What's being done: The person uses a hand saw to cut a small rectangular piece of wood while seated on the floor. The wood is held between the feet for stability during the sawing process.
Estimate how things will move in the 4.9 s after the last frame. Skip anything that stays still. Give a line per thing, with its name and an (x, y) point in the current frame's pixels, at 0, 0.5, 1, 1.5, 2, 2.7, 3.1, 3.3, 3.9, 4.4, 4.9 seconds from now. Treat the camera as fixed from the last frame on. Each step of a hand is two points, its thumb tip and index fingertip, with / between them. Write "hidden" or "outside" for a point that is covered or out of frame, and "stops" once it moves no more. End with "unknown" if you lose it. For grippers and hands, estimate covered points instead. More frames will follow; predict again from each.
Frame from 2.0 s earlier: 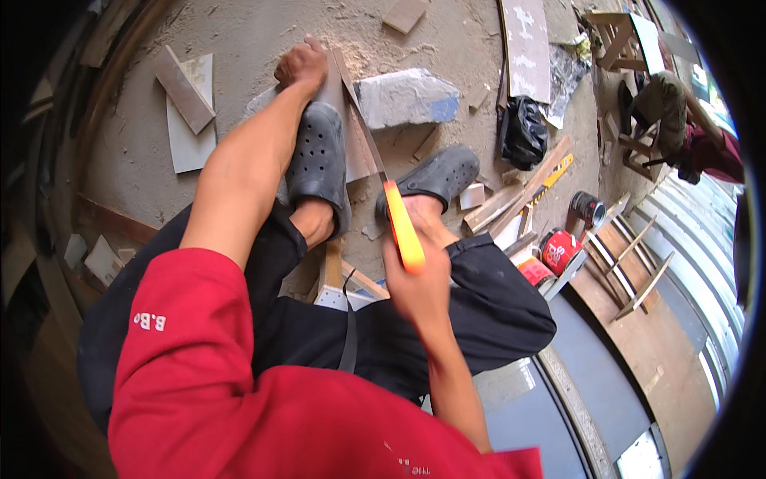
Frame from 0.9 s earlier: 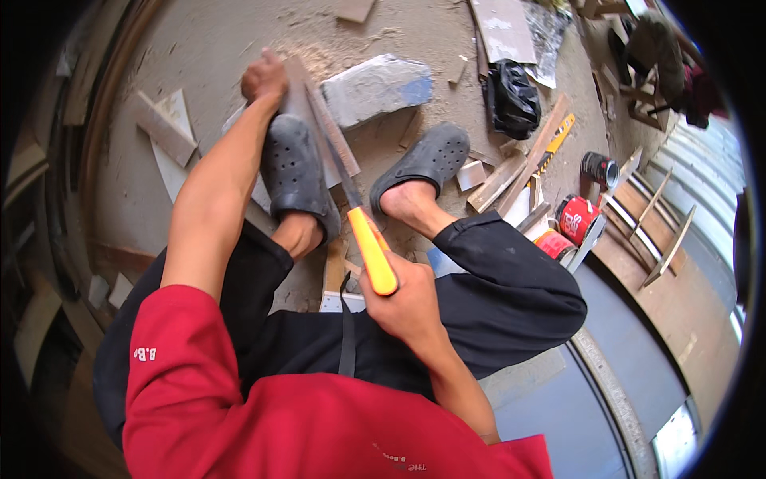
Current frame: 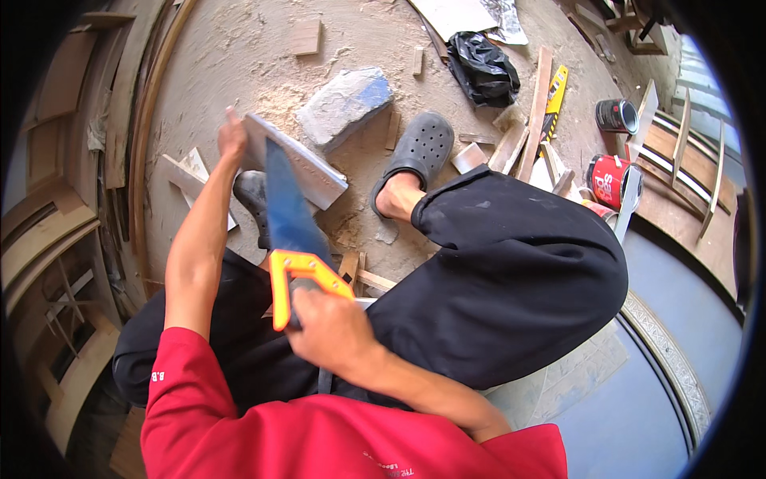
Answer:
hand saw with orange-yellow handle: (294, 239) (315, 201) (324, 208) (309, 203) (324, 223) (311, 188) (316, 186) (331, 212) (358, 236) (372, 223) (396, 226)
small rectangular wooden board: (297, 162) (303, 154) (303, 154) (314, 155) (323, 158) (327, 157) (327, 153) (326, 157) (324, 156) (314, 152) (299, 152)
left hand: (230, 108)/(238, 132) (280, 168)/(252, 135) (285, 169)/(262, 142) (267, 99)/(263, 109) (275, 96)/(278, 110) (275, 96)/(281, 113) (274, 95)/(277, 108) (273, 95)/(276, 106) (271, 98)/(275, 110) (273, 95)/(264, 105) (347, 194)/(305, 145)
right hand: (292, 318)/(306, 308) (325, 250)/(335, 245) (331, 258)/(342, 253) (324, 262)/(338, 258) (328, 291)/(352, 301) (327, 239)/(344, 253) (329, 239)/(345, 252) (342, 262)/(358, 275) (365, 286)/(378, 296) (389, 295)/(400, 302) (386, 290)/(394, 304)

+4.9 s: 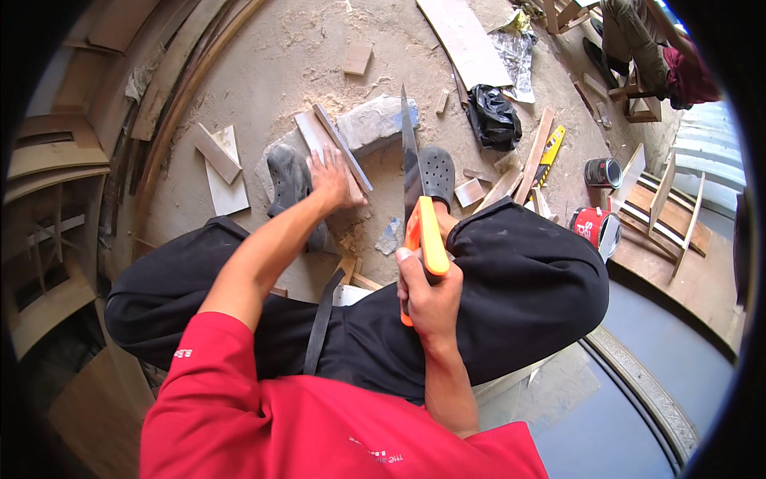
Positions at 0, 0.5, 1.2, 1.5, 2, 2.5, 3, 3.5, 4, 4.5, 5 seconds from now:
hand saw with orange-yellow handle: (419, 204) (414, 199) (471, 160) (485, 120) (436, 109) (433, 128) (429, 140) (428, 162) (424, 162) (417, 154) (419, 183)
small rectangular wooden board: (328, 156) (315, 141) (312, 174) (333, 192) (339, 216) (346, 227) (350, 237) (354, 243) (344, 248) (340, 240) (339, 242)
left hand: (361, 201)/(336, 149) (323, 170)/(304, 143) (218, 223)/(249, 174) (216, 222)/(263, 183) (252, 234)/(269, 220) (308, 228)/(317, 217) (312, 234)/(306, 230) (289, 196)/(303, 215) (310, 241)/(316, 246) (305, 210)/(309, 236) (314, 207)/(302, 215)
right hand: (401, 254)/(404, 270) (390, 248)/(391, 264) (407, 181)/(442, 156) (457, 173)/(467, 154) (433, 191)/(440, 170) (428, 206)/(433, 187) (429, 205)/(433, 194) (426, 201)/(431, 197) (422, 201)/(427, 199) (407, 194)/(414, 193) (420, 201)/(423, 209)

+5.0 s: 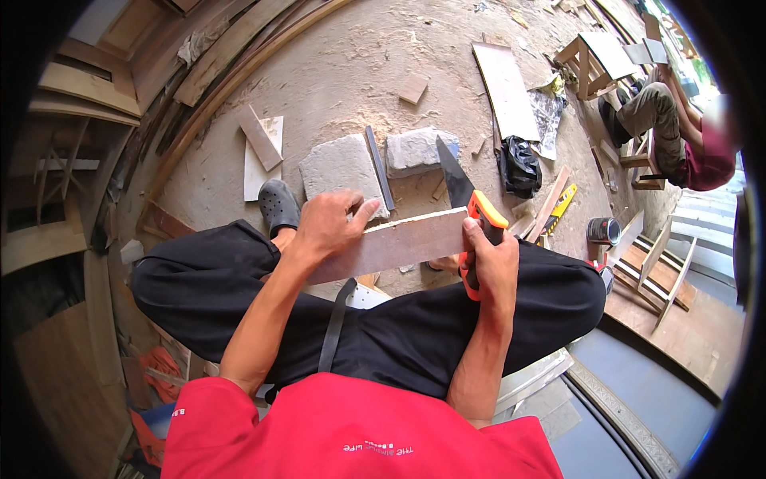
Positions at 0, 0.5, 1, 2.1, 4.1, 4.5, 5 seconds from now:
hand saw with orange-yellow handle: (472, 206) (473, 208) (469, 210) (472, 202) (440, 191) stops
small rectangular wooden board: (385, 244) (406, 235) (401, 244) (400, 245) (354, 185) (365, 174) (366, 164)
left hand: (374, 206)/(357, 212) (413, 216)/(414, 211) (409, 223)/(408, 220) (396, 206)/(399, 199) (339, 170)/(331, 166) (364, 178)/(347, 158) (377, 196)/(357, 167)
right hand: (471, 220)/(469, 229) (473, 227)/(472, 235) (468, 231)/(467, 237) (472, 235)/(474, 235) (427, 224)/(432, 220) (421, 216)/(425, 216) (419, 215)/(422, 216)

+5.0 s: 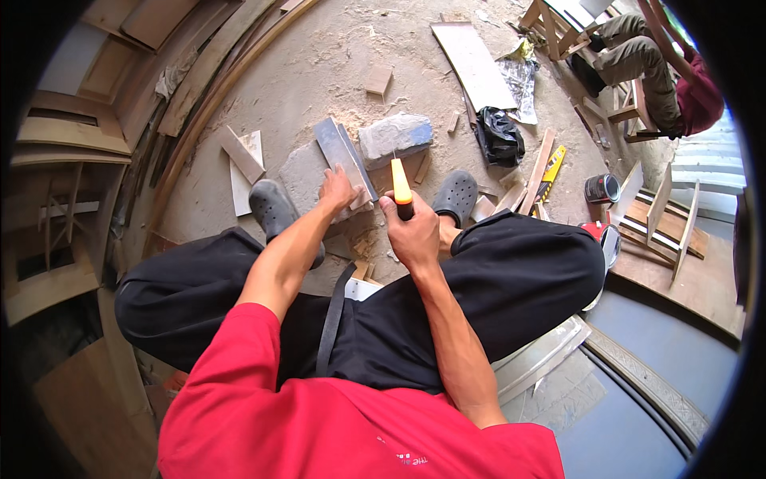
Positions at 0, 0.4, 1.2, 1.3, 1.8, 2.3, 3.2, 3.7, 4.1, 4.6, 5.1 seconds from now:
hand saw with orange-yellow handle: (399, 171) (380, 188) (363, 204) (366, 204) (373, 192) (365, 200) (377, 208) (378, 208) (380, 204) (383, 211) (378, 203)
left hand: (359, 191)/(335, 166) (347, 179)/(329, 142) (330, 161)/(326, 160) (332, 163)/(326, 160) (348, 173)/(333, 158) (336, 159)/(328, 156) (340, 164)/(326, 157) (340, 162)/(331, 156) stops
right hand: (385, 197)/(390, 198) (373, 219)/(385, 221) (361, 237)/(367, 245) (362, 240)/(370, 236) (374, 220)/(389, 207) (369, 236)/(379, 202) (386, 244)/(390, 212) (391, 239)/(393, 216) (394, 237)/(394, 215) (396, 242)/(397, 217) (391, 235)/(392, 213)

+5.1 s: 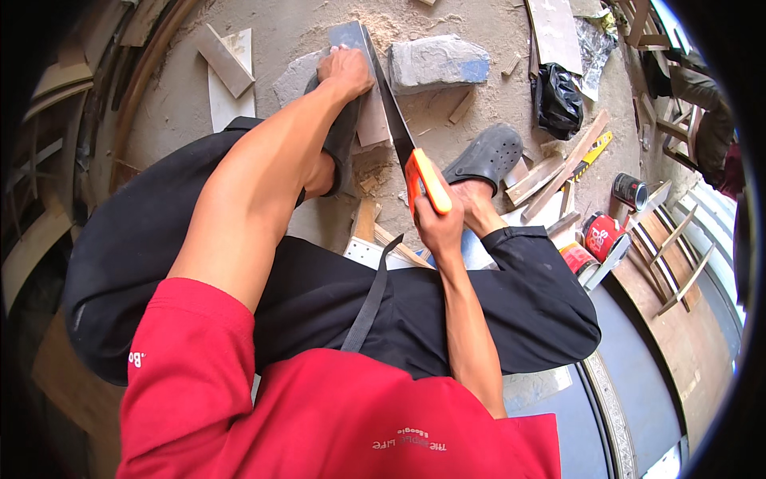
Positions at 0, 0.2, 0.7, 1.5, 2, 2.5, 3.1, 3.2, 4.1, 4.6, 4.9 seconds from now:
hand saw with orange-yellow handle: (409, 150) (405, 135) (404, 143) (402, 150) (407, 150) (406, 128) (408, 147) (406, 133) (408, 133) (407, 135) (405, 127)
right hand: (420, 196)/(424, 166) (417, 187)/(421, 155) (417, 191)/(419, 157) (414, 194)/(417, 160) (419, 190)/(422, 155) (421, 173)/(423, 139) (421, 189)/(424, 153) (421, 177)/(424, 143) (422, 184)/(422, 153) (421, 183)/(421, 152) (419, 180)/(419, 146)

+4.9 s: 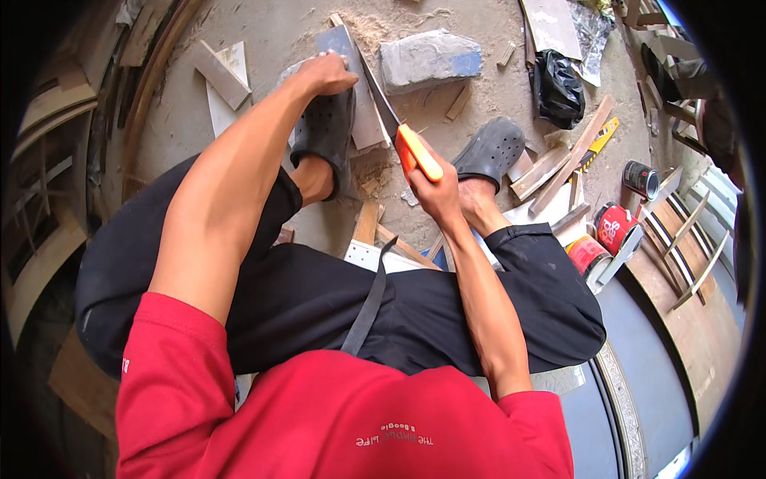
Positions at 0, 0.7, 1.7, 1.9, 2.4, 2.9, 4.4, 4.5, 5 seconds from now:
hand saw with orange-yellow handle: (399, 127) (405, 163) (406, 154) (398, 137) (448, 196) (487, 191) (404, 139) (397, 128) (381, 113)
small rectangular wooden board: (356, 89) (353, 92) (356, 88) (357, 86) (356, 87) (352, 86) (350, 75) (350, 74) (339, 72)
left hand: (351, 77)/(341, 68) (351, 77)/(340, 65) (356, 76)/(345, 69) (353, 75)/(346, 64) (353, 76)/(342, 62) (385, 175)/(383, 164) (355, 92)/(344, 55) (356, 90)/(345, 51) (343, 74)/(335, 55)
right hand: (416, 180)/(414, 145) (418, 194)/(417, 161) (419, 200)/(420, 168) (413, 187)/(414, 149) (462, 240)/(467, 204) (494, 243)/(502, 206) (401, 179)/(421, 145) (395, 164)/(413, 133) (382, 160)/(396, 121)

